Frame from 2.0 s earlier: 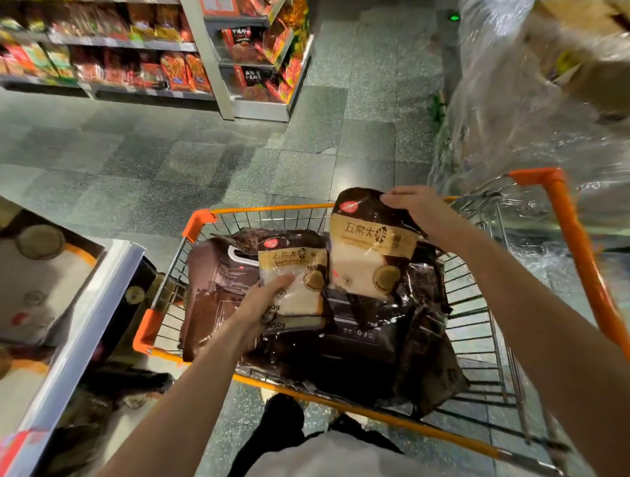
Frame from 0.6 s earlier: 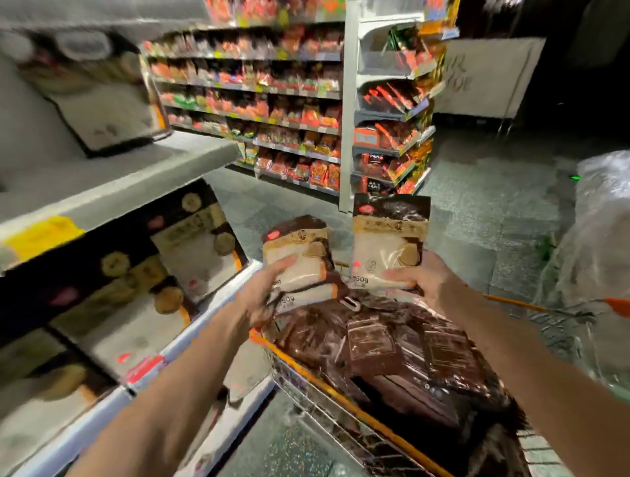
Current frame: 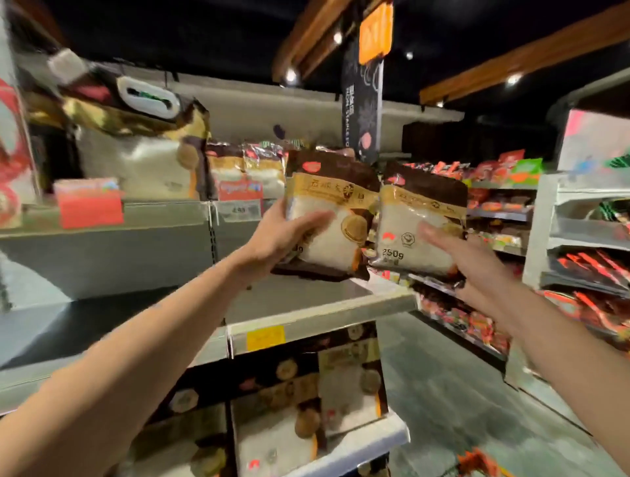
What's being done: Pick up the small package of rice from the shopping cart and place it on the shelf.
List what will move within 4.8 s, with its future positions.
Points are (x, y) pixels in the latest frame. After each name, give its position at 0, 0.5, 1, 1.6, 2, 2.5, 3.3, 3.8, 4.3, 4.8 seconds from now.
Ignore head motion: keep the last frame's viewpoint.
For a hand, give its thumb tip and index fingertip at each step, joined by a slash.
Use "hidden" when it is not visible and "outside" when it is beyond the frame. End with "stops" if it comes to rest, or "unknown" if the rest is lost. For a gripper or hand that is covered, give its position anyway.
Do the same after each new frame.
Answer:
small brown and gold rice bag: (330, 211) (269, 107) (250, 133) (245, 150) (253, 158) (261, 153) (319, 132) (349, 139) (368, 164) (359, 167)
small brown and gold rice bag: hidden hidden hidden (248, 188) (249, 187) (251, 185) (304, 163) (325, 161) (333, 168) (328, 163)
small brown and gold rice bag: (420, 223) (365, 125) (313, 135) (299, 154) (304, 159) (306, 158) (320, 152) (331, 148) stops
left hand: (330, 216)/(323, 207) (272, 100)/(262, 101) (260, 129)/(237, 124) (249, 137)/(230, 146) (254, 148)/(245, 151) (261, 147)/(253, 147) (322, 128)/(298, 135) (332, 141)/(314, 153) (338, 161)/(322, 154) (324, 169)/(320, 163)
right hand: (413, 223)/(417, 226) (350, 131)/(356, 129) (307, 149)/(311, 146) (295, 166)/(305, 167) (312, 188)/(313, 180) (308, 185)/(316, 178) (327, 144)/(325, 149) (357, 152)/(356, 153) (366, 182)/(375, 180) (355, 188)/(366, 186)

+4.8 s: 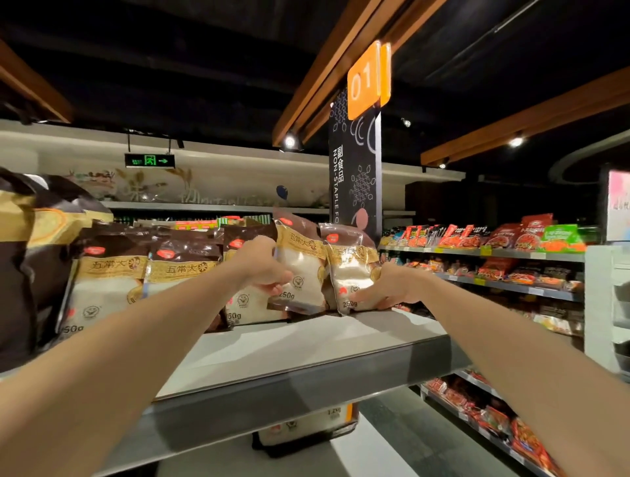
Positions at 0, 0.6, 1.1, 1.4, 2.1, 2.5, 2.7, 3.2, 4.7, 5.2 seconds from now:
small brown and gold rice bag: (352, 268) (349, 272) (358, 276) (363, 272) (364, 274) (365, 279) (360, 277) (370, 280) hidden hidden
small brown and gold rice bag: (298, 266) (290, 244) (314, 266) (320, 272) (324, 273) (318, 278) (319, 277) (323, 269) hidden hidden
left hand: (290, 276)/(285, 264) (276, 261)/(274, 250) (301, 279)/(293, 271) (307, 286)/(295, 285) (342, 299)/(320, 285) (341, 297)/(345, 264) (339, 294)/(339, 264) (356, 299)/(355, 290) unknown
right hand: (346, 305)/(366, 294) (338, 300)/(366, 296) (367, 311)/(367, 309) (349, 307)/(359, 308) (337, 291)/(364, 307) (367, 282)/(384, 286) (362, 301)/(372, 288) (401, 271)/(399, 257) unknown

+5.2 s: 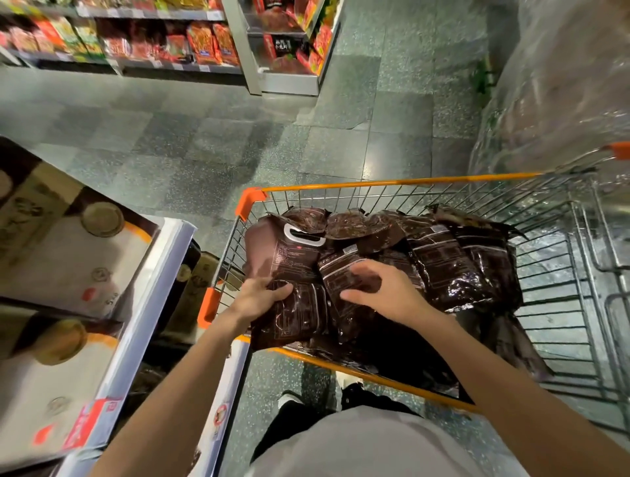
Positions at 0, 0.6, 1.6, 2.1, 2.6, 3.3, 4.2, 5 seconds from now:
small brown and gold rice bag: (292, 313) (285, 284) (384, 268) (383, 271) (378, 263) (358, 255) (306, 281) hidden
small brown and gold rice bag: (349, 280) (349, 280) (349, 280) (442, 260) (453, 249) (450, 247) (338, 284) (249, 268)
left hand: (292, 290)/(290, 291) (264, 273)/(271, 267) (393, 272)/(382, 268) (390, 275)/(381, 270) (381, 258)/(372, 262) (362, 255)/(360, 255) (351, 302)/(338, 281) (254, 267)/(241, 263)
right hand: (341, 294)/(347, 270) (297, 302)/(306, 267) (434, 319)/(450, 270) (445, 303)/(453, 279) (478, 262)/(471, 258) (475, 196)/(473, 217) (330, 229)/(328, 238) (305, 232)/(313, 232)

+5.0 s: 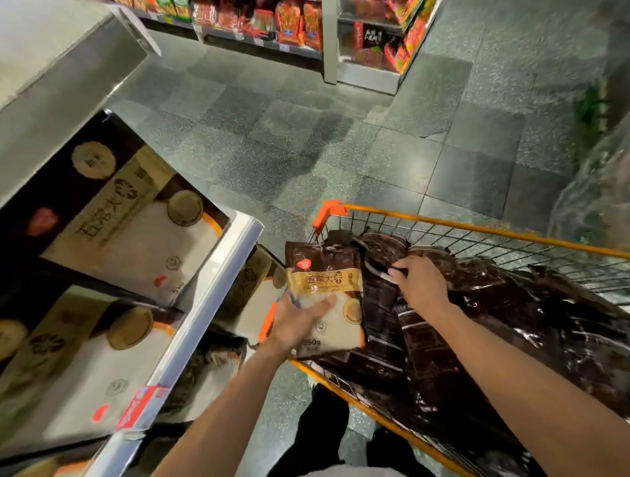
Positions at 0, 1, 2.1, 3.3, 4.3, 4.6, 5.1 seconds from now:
small brown and gold rice bag: hidden (405, 392) (125, 352) hidden hidden hidden hidden
small brown and gold rice bag: (326, 298) (419, 320) outside hidden hidden hidden hidden
small brown and gold rice bag: (423, 262) (522, 341) (390, 59) hidden hidden hidden hidden
left hand: (335, 301)/(319, 291) (432, 329)/(409, 309) outside unknown
right hand: (389, 268)/(395, 268) (548, 283)/(543, 284) (407, 127)/(395, 94) unknown

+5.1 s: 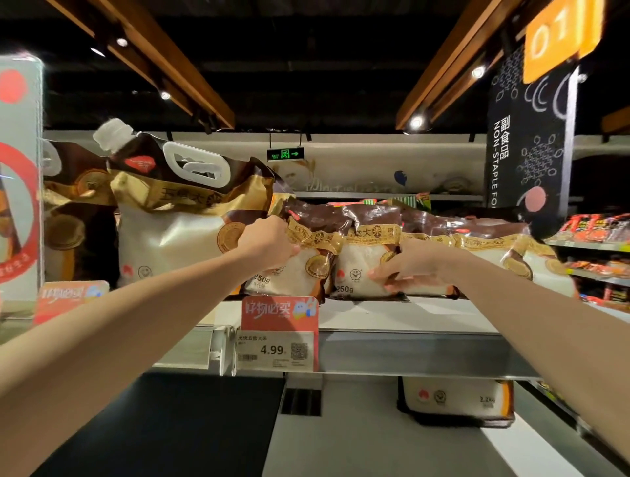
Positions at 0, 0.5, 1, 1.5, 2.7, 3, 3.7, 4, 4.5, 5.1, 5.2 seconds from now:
small brown and gold rice bag: (300, 254) (299, 244) (330, 203) (417, 221) (430, 259) (439, 260) hidden hidden hidden hidden hidden
small brown and gold rice bag: (368, 253) (367, 253) (367, 265) (358, 264) (364, 261) (367, 243) hidden hidden hidden hidden hidden
left hand: (301, 244)/(282, 244) (301, 225)/(288, 231) (321, 197)/(312, 199) (363, 247)/(352, 233) (384, 292)/(362, 265) (394, 279)/(392, 269) outside unknown
right hand: (370, 278)/(380, 272) (365, 280)/(373, 276) (391, 232)/(397, 237) (424, 245)/(434, 254) (441, 296)/(434, 277) (475, 265)/(474, 243) outside unknown

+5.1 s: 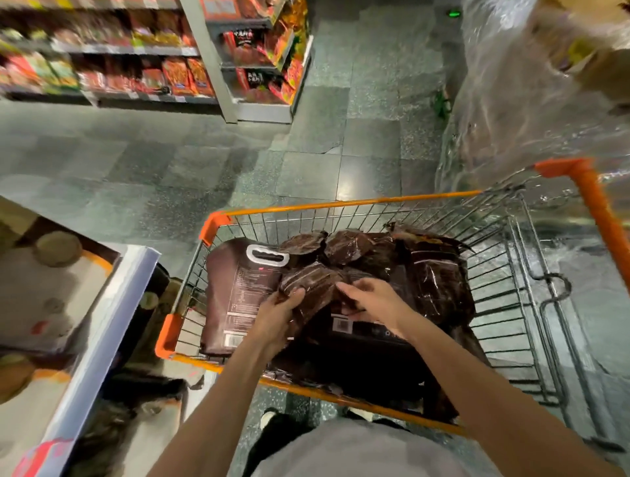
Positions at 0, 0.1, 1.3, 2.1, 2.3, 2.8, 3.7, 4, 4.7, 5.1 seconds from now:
small brown and gold rice bag: (313, 290) (315, 291) (313, 272) (287, 275) (286, 279) (279, 250) (303, 266) (290, 256) (306, 316) (308, 316)
small brown and gold rice bag: (348, 246) (348, 246) (348, 246) (346, 244) (347, 243) (347, 229) (345, 280) (324, 273) (288, 273) (289, 270)
left hand: (305, 292)/(306, 290) (305, 296)/(301, 288) (284, 253)/(294, 271) (292, 281)/(284, 279) (290, 284)/(282, 283) (292, 274)/(277, 259) (332, 276)/(323, 276) (336, 283)/(325, 272) (296, 279)/(291, 273) (304, 278)/(291, 267)
right hand: (338, 283)/(342, 291) (341, 273)/(345, 284) (330, 281)/(328, 269) (346, 259)/(345, 248) (348, 252)/(349, 254) (365, 202)/(367, 205) (328, 222)/(328, 224) (317, 210)/(317, 211) (361, 255)/(361, 259) (384, 222)/(383, 232)

